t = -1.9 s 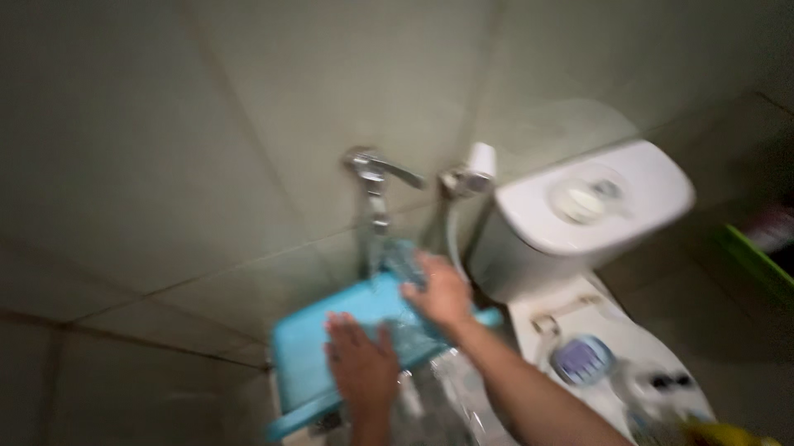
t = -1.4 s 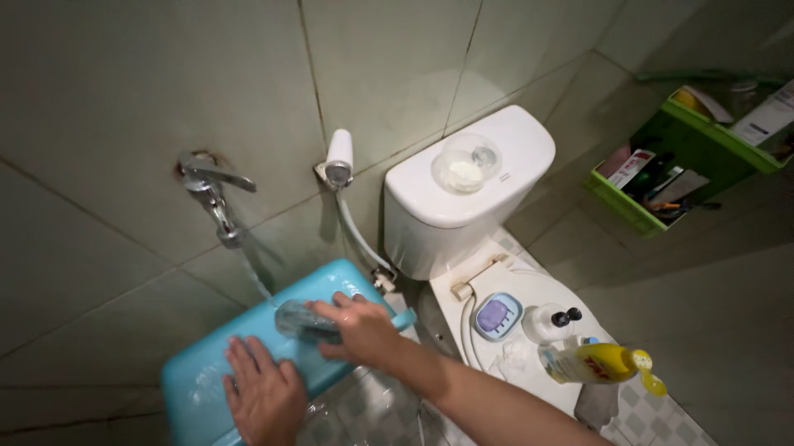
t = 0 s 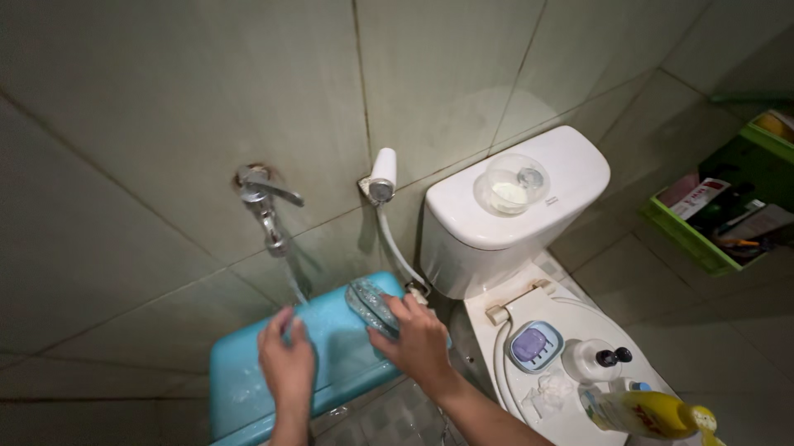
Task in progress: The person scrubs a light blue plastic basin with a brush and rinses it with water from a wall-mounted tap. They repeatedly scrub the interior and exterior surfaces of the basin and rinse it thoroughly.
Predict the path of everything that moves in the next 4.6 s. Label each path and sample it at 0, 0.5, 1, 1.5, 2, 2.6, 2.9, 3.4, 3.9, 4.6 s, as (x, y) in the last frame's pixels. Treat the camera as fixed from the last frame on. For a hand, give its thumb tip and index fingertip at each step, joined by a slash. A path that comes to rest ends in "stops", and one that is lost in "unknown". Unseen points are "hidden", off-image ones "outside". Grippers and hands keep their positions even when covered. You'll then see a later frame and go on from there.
light blue plastic basin: (320, 359) (318, 365) (378, 370) (384, 385) (355, 369) (362, 385) (357, 396) (354, 395) (295, 396) (262, 392)
blue scrub brush: (373, 307) (397, 330) (396, 327) (411, 316) (399, 314) (338, 309) (338, 318) (344, 304) (364, 340) (325, 320)
left hand: (299, 319)/(289, 308) (247, 412)/outside (307, 388)/(264, 410) (338, 337)/(312, 314) (324, 303)/(312, 294) (338, 335)/(322, 323) (342, 341)/(328, 331) (337, 353)/(326, 340) (272, 356)/(267, 354) (219, 343)/(220, 330)
right hand: (371, 331)/(383, 298) (392, 351)/(411, 319) (388, 349)/(407, 313) (405, 338)/(422, 301) (392, 334)/(410, 287) (340, 326)/(345, 280) (341, 343)/(343, 292) (340, 309)/(353, 278) (356, 347)/(376, 310) (315, 337)/(331, 302)

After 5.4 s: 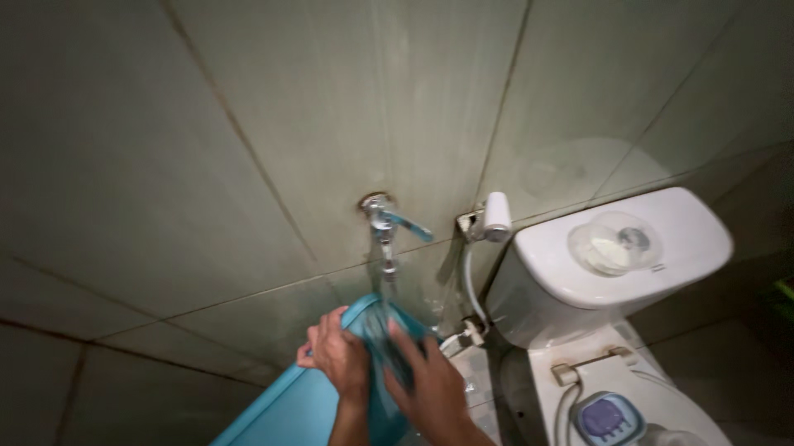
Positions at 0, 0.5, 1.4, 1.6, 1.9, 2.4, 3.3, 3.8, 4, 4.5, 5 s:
light blue plastic basin: (337, 390) (354, 388) (342, 404) (346, 401) (342, 401) (333, 414) (341, 393) (341, 380) (341, 378) (335, 371) (327, 375)
blue scrub brush: (388, 351) (412, 366) (385, 351) (413, 398) (391, 373) (392, 354) (437, 367) (416, 355) (421, 341) (450, 347) (447, 344)
left hand: (342, 330)/(348, 311) (339, 338)/(345, 315) (343, 340)/(348, 319) (338, 342)/(344, 319) (339, 341)/(343, 316) (339, 348)/(343, 327) (316, 340)/(324, 324) (353, 315)/(308, 303) (371, 317)/(319, 302) (366, 313)/(316, 298) (366, 311)/(316, 298)
right hand: (386, 374)/(394, 325) (408, 395)/(415, 339) (388, 380)/(390, 331) (410, 429)/(410, 371) (390, 411)/(392, 355) (394, 381)/(408, 328) (422, 372)/(454, 341) (402, 372)/(432, 335) (409, 357)/(435, 325) (431, 353)/(457, 327) (432, 351)/(458, 326)

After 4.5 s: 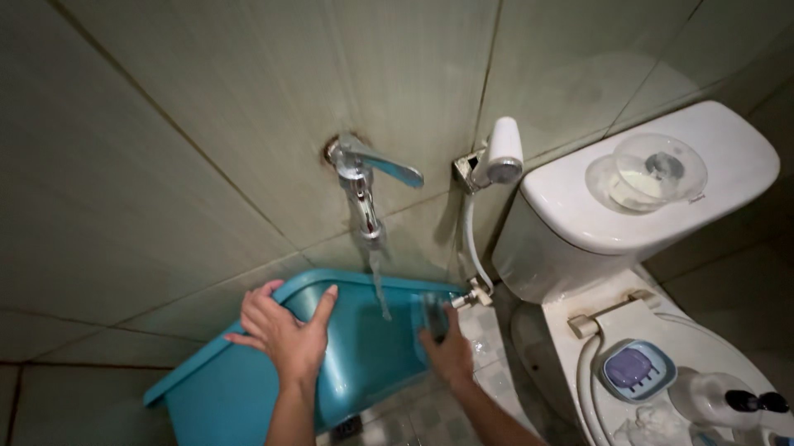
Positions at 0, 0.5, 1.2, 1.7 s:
blue scrub brush: (433, 318) (430, 315) (402, 336) (447, 322)
right hand: (413, 327)/(440, 297) (414, 325)/(440, 295) (389, 356)/(414, 312) (436, 332)/(461, 306)

